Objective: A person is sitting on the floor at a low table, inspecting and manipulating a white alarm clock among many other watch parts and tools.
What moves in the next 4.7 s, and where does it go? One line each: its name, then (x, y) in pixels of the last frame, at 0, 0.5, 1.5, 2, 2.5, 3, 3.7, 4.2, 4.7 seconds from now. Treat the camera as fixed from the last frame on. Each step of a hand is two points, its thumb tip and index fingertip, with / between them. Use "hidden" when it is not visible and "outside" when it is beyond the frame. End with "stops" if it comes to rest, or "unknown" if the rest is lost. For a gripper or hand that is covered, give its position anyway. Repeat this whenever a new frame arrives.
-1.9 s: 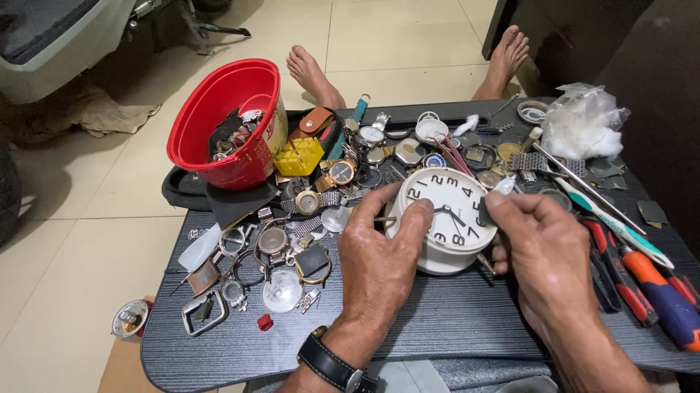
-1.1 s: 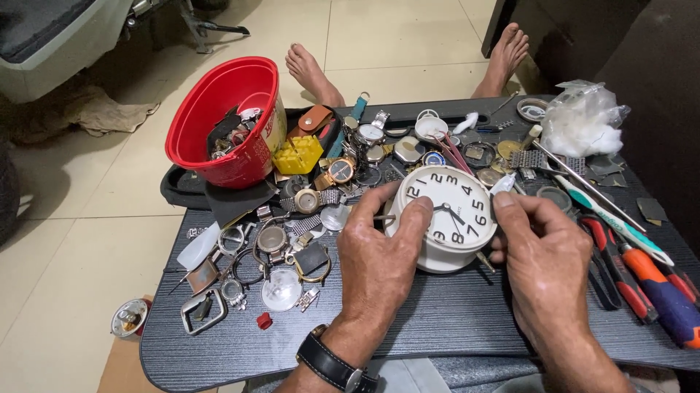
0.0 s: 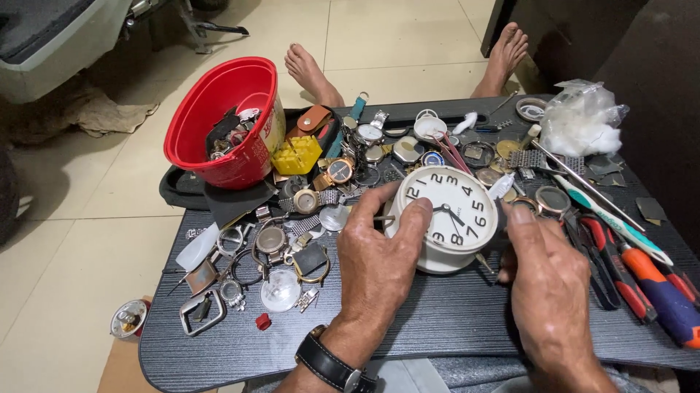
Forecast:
small dark sandpaper piece: (504, 209) (501, 212) (496, 220) (506, 229) (501, 226) (501, 224) (500, 224) hidden hidden
right hand: (525, 214)/(495, 213) (512, 228)/(500, 214) (500, 229)/(500, 212) (520, 234)/(507, 208) (510, 219)/(502, 211) (504, 210)/(498, 212) (508, 219)/(489, 227) (510, 222)/(492, 223) (499, 222)/(499, 214)

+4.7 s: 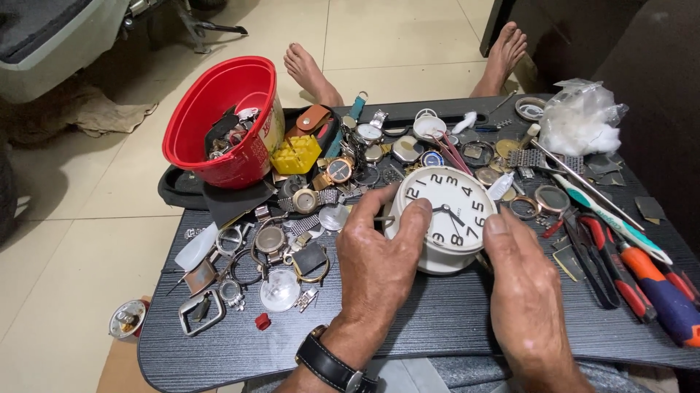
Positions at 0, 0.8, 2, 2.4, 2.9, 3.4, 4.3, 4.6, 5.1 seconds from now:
white alarm clock: (441, 216) (439, 216) (442, 215) (442, 214) (445, 215) (441, 219) (431, 211) stops
left hand: (421, 210)/(400, 189) (421, 211)/(401, 189) (423, 210)/(400, 187) (423, 209)/(399, 187) (446, 214)/(380, 179) (437, 215)/(392, 199) (425, 208)/(391, 207) (426, 208)/(389, 203) (425, 208)/(386, 198)
right hand: (499, 222)/(499, 214) (493, 198)/(481, 193) (494, 226)/(499, 208) (489, 226)/(503, 212) (511, 211)/(503, 193) (506, 201)/(485, 190) (483, 219)/(486, 196) (480, 215)/(485, 196) (485, 193)/(468, 187)

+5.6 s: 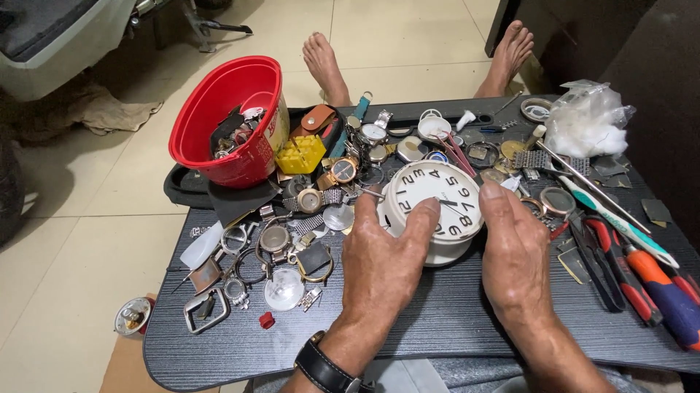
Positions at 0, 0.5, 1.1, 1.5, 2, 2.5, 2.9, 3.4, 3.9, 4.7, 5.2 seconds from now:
right hand: (490, 194)/(484, 179) (489, 208)/(486, 189) (477, 197)/(485, 185) (477, 201)/(475, 191) (472, 178)/(455, 181) (476, 204)/(484, 188) (492, 205)/(494, 198) (471, 165)/(454, 189) (484, 206)/(486, 185) (479, 210)/(482, 197) (474, 208)/(478, 199)

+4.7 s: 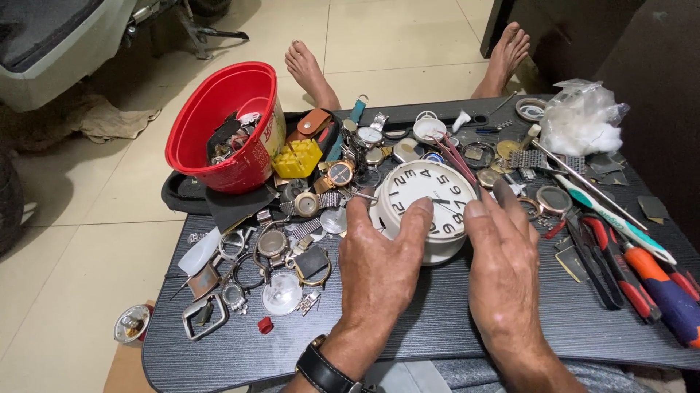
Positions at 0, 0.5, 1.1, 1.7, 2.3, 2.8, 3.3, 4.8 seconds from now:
right hand: (474, 212)/(478, 199) (469, 210)/(474, 200) (470, 209)/(473, 193) (466, 168)/(464, 167) (486, 182)/(460, 198) (482, 202)/(468, 199) (468, 161)/(453, 194) (485, 204)/(467, 200)

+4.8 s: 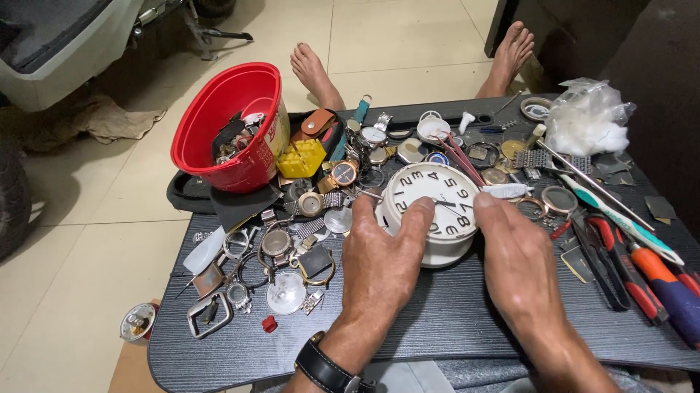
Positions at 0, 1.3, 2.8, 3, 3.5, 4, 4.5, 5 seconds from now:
right hand: (487, 203)/(469, 200) (475, 209)/(489, 185) (476, 215)/(486, 192) (471, 195)/(477, 178) (479, 202)/(479, 184) (484, 208)/(483, 191) stops

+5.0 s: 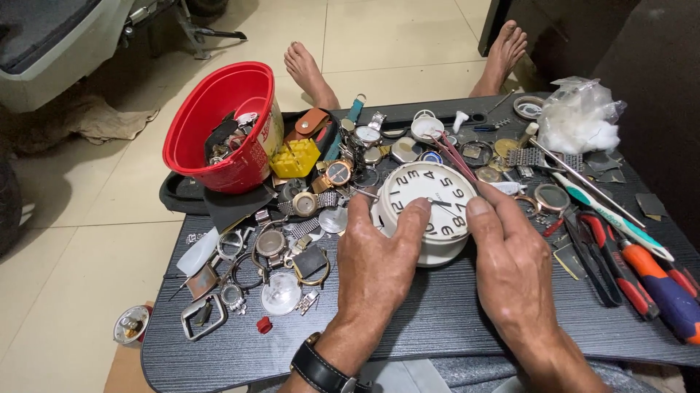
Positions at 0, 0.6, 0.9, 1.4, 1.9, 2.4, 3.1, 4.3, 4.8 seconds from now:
right hand: (479, 208)/(480, 188) (477, 196)/(474, 178) (470, 196)/(473, 176) (470, 185)/(465, 173) (479, 200)/(474, 180) (485, 216)/(483, 194) (475, 198)/(477, 179) (484, 202)/(477, 193) (474, 203)/(477, 181)

